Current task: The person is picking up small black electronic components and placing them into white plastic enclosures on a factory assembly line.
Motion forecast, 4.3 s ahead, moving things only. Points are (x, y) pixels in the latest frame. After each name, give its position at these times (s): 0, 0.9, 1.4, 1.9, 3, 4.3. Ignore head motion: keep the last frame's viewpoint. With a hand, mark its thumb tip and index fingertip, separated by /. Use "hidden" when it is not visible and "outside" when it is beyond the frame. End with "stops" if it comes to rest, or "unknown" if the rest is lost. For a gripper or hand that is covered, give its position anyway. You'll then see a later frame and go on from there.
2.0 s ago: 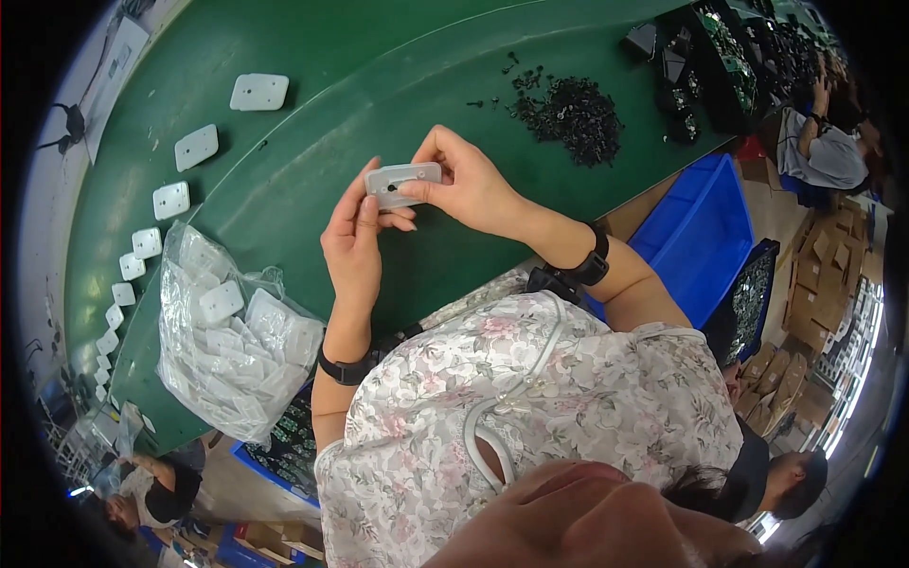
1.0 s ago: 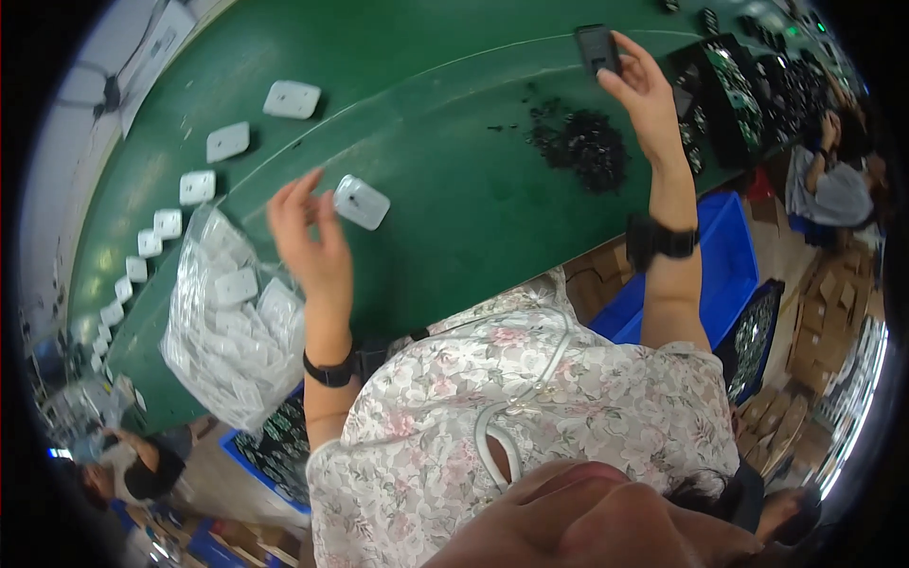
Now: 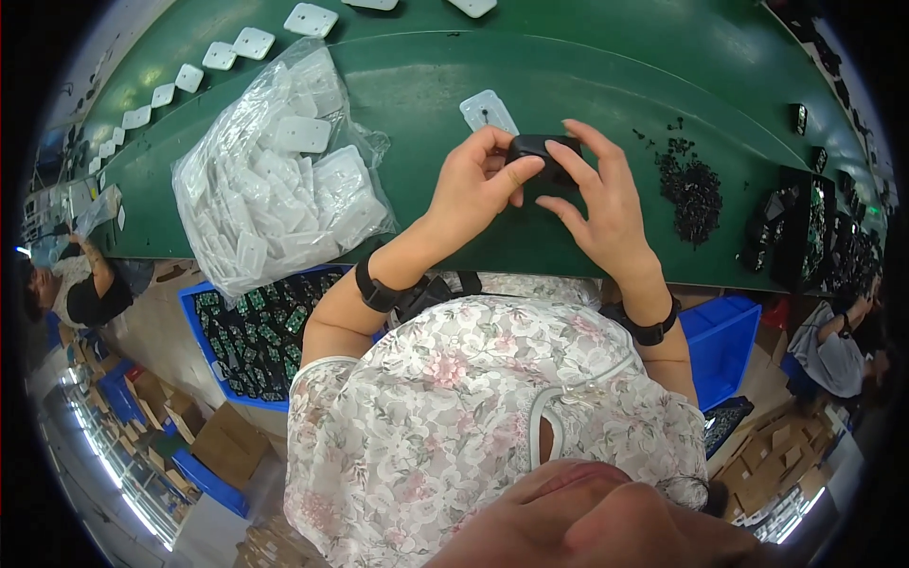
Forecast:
white plastic cover: (487, 114) (521, 109) (505, 133) hidden (588, 28) hidden
black housing with circuit board: (544, 156) (600, 139) (533, 128) (520, 131) hidden hidden
left hand: (534, 164)/(521, 154) (525, 133)/(510, 91) (480, 140)/(503, 94) (478, 149)/(518, 118) (502, 117)/(491, 93) (327, 151)/(322, 143)
right hand: (547, 207)/(555, 149) (630, 141)/(586, 126) (554, 142)/(558, 108) (543, 152)/(541, 116) (605, 22)/(593, 15) (724, 58)/(721, 45)

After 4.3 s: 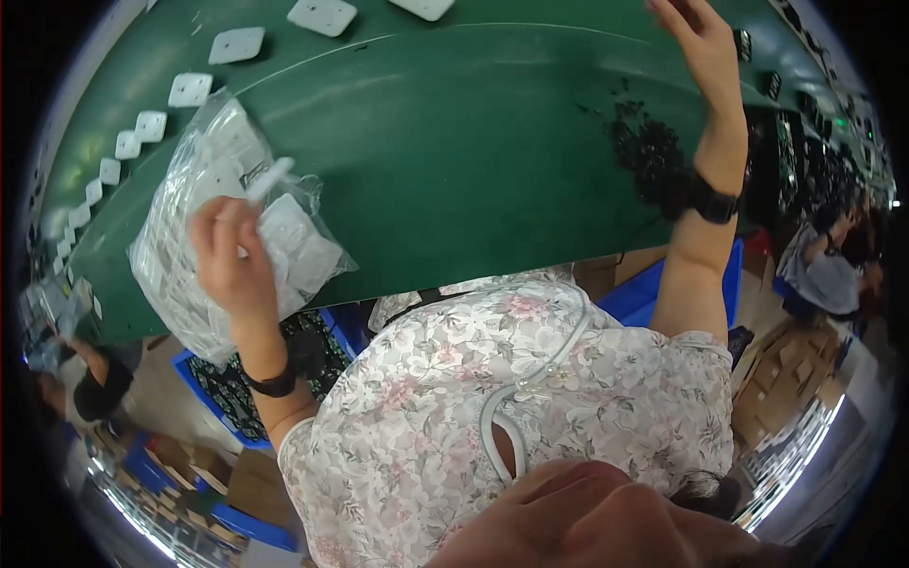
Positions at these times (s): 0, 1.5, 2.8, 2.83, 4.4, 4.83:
white plastic cover: (267, 180) (475, 148) (456, 143) (456, 143) (408, 150) (430, 145)
black housing with circuit board: hidden hidden hidden hidden (728, 25) (512, 121)
small black plastic pin: hidden (508, 109) (454, 154) (455, 154) (400, 141) (433, 142)
left hand: (254, 206)/(247, 201) (463, 147)/(472, 123) (450, 163)/(452, 156) (451, 163)/(452, 157) (413, 175)/(355, 135) (410, 162)/(416, 120)
right hand: (645, 1)/outside (520, 114)/(515, 98) (471, 157)/(476, 154) (471, 157)/(475, 154) (710, 84)/(730, 66) (518, 133)/(519, 101)

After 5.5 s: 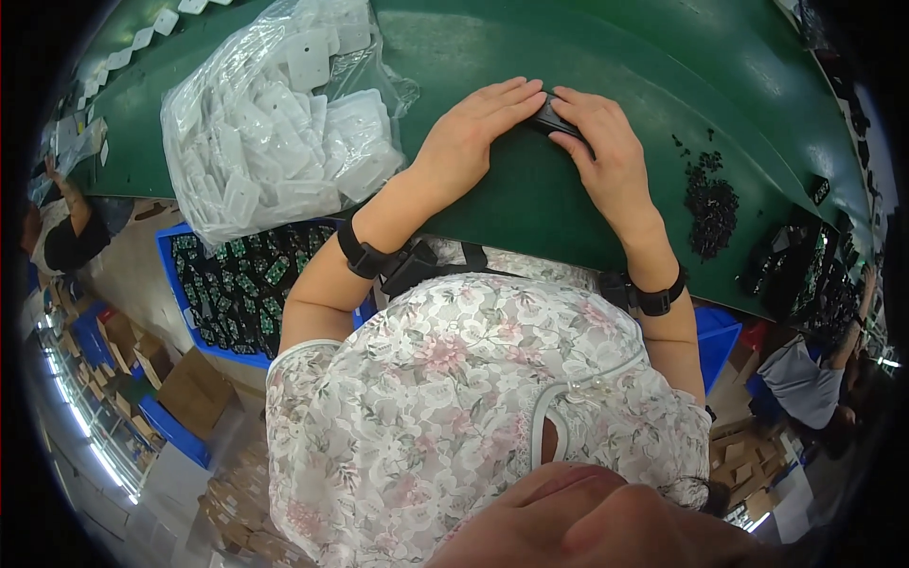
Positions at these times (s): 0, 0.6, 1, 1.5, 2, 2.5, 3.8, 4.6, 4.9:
white plastic cover: outside outside outside outside outside outside (533, 41) outside outside
black housing with circuit board: hidden hidden hidden hidden hidden hidden (508, 5) outside outside
white plastic cover: (561, 107) (549, 104) (654, 28) (674, 5) outside stops
black housing with circuit board: (555, 116) (562, 75) outside (643, 6) (649, 6) (657, 5) (657, 5) hidden hidden
white plastic cover: hidden hidden hidden (293, 61) (507, 145) (531, 178) stops
left hand: (495, 122)/(540, 95) (546, 103)/(546, 71) (338, 86)/(345, 56) (277, 70)/(299, 39) (483, 158)/(477, 132) outside (507, 52)/outside (322, 49)/(348, 16) (322, 39)/(344, 14)
right hand: (562, 133)/(561, 104) (592, 92)/(589, 56) (663, 14)/outside outside outside outside (556, 41)/(550, 2) outside outside

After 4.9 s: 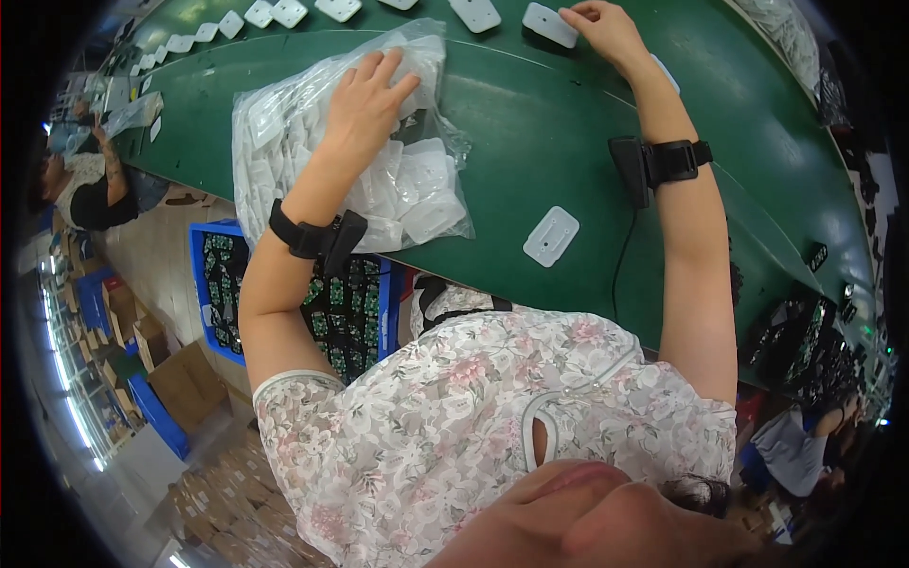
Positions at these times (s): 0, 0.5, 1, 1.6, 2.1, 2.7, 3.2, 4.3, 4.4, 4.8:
white plastic cover: (550, 24) (482, 21) stops
white plastic cover: hidden hidden (555, 179) (580, 191) (580, 177) (570, 181) (573, 185) (587, 170) (587, 170) (586, 183)
small black plastic pin: hidden hidden (663, 200) (584, 179) (577, 180) (565, 182) hidden (584, 178) (582, 179) (580, 187)
left hand: (390, 93)/(410, 76) (396, 117)/(408, 95) (540, 182)/(553, 158) (576, 189)/(585, 179) (564, 181)/(568, 177) (563, 184)/(563, 181) (565, 186)/(566, 183) (579, 181)/(576, 176) stops
right hand: (564, 17)/(572, 14) (720, 209)/(725, 199) (663, 203)/(668, 200) (596, 183)/(596, 177) (587, 189)/(592, 190) (590, 187)/(604, 180) (580, 200)/(598, 190) (590, 184)/(599, 180) (589, 184)/(599, 181) (583, 195)/(602, 174)

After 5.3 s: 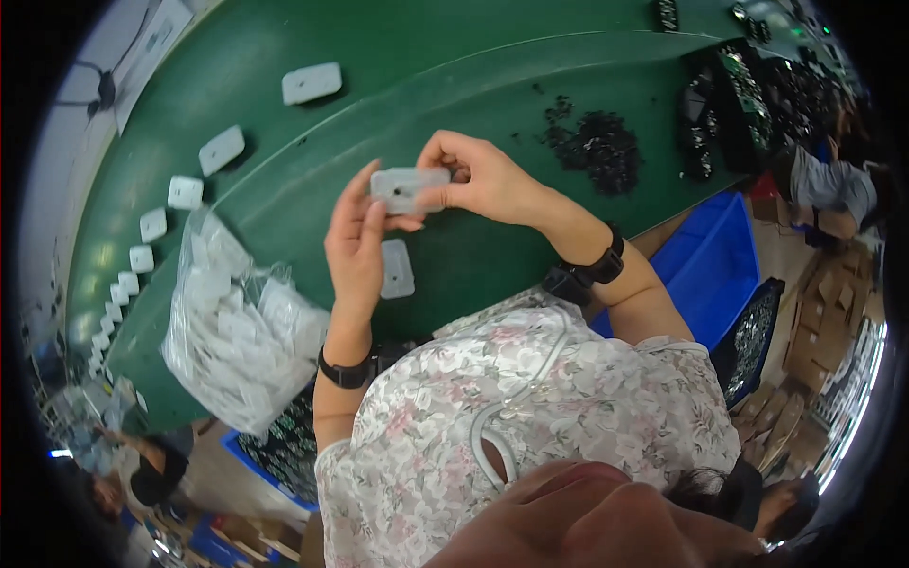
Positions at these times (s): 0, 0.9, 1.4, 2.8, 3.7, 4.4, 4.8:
white plastic cover: (396, 268) (396, 268) (396, 268) (396, 268) (388, 255) (406, 221) (418, 192)
white plastic cover: (411, 189) (397, 177) (376, 197) (385, 42) hidden hidden hidden
black housing with circuit board: hidden (468, 111) (410, 163) (404, 35) hidden hidden hidden
small black plastic pin: (399, 190) (403, 171) hidden hidden hidden hidden hidden
small black plastic pin: hidden hidden hidden hidden hidden (501, 141) (446, 191)
left hand: (376, 197)/(382, 174) (386, 196)/(379, 157) (377, 198)/(371, 155) (238, 286)/(231, 272) (406, 261)/(370, 243) (394, 233)/(399, 202) (431, 201)/(430, 184)
right hand: (427, 182)/(435, 162) (465, 126)/(455, 82) (433, 170)/(414, 139) (407, 18)/(401, 7) (537, 134)/(539, 118) (510, 146)/(507, 135) (451, 183)/(454, 167)

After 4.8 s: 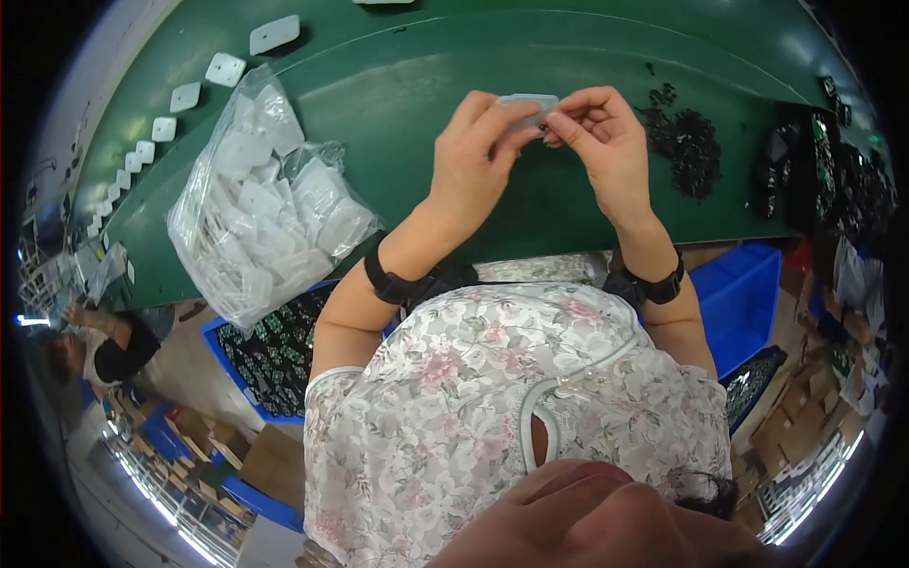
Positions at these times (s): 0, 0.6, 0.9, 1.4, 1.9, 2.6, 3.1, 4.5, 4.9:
white plastic cover: (528, 109) (504, 118) (514, 115) (510, 119) (544, 136) (461, 106) (493, 109) (501, 67) outside
black housing with circuit board: hidden hidden hidden hidden hidden (761, 110) (549, 139) (494, 45) outside
small black plastic pin: (545, 124) (523, 120) (509, 121) (508, 130) (512, 136) (439, 97) (488, 108) hidden hidden
left hand: (525, 129)/(532, 110) (505, 130)/(511, 116) (503, 133)/(503, 114) (499, 134)/(498, 133) (500, 138)/(510, 127) (443, 100)/(418, 69) (459, 130)/(468, 89) (491, 82)/(488, 72) (364, 115)/(354, 100)
right hand: (555, 117)/(561, 103) (532, 123)/(533, 117) (525, 126)/(531, 123) (520, 134)/(537, 119) (529, 142)/(548, 134) (757, 120)/(764, 106) (562, 170)/(556, 129) (515, 71)/(511, 30) outside

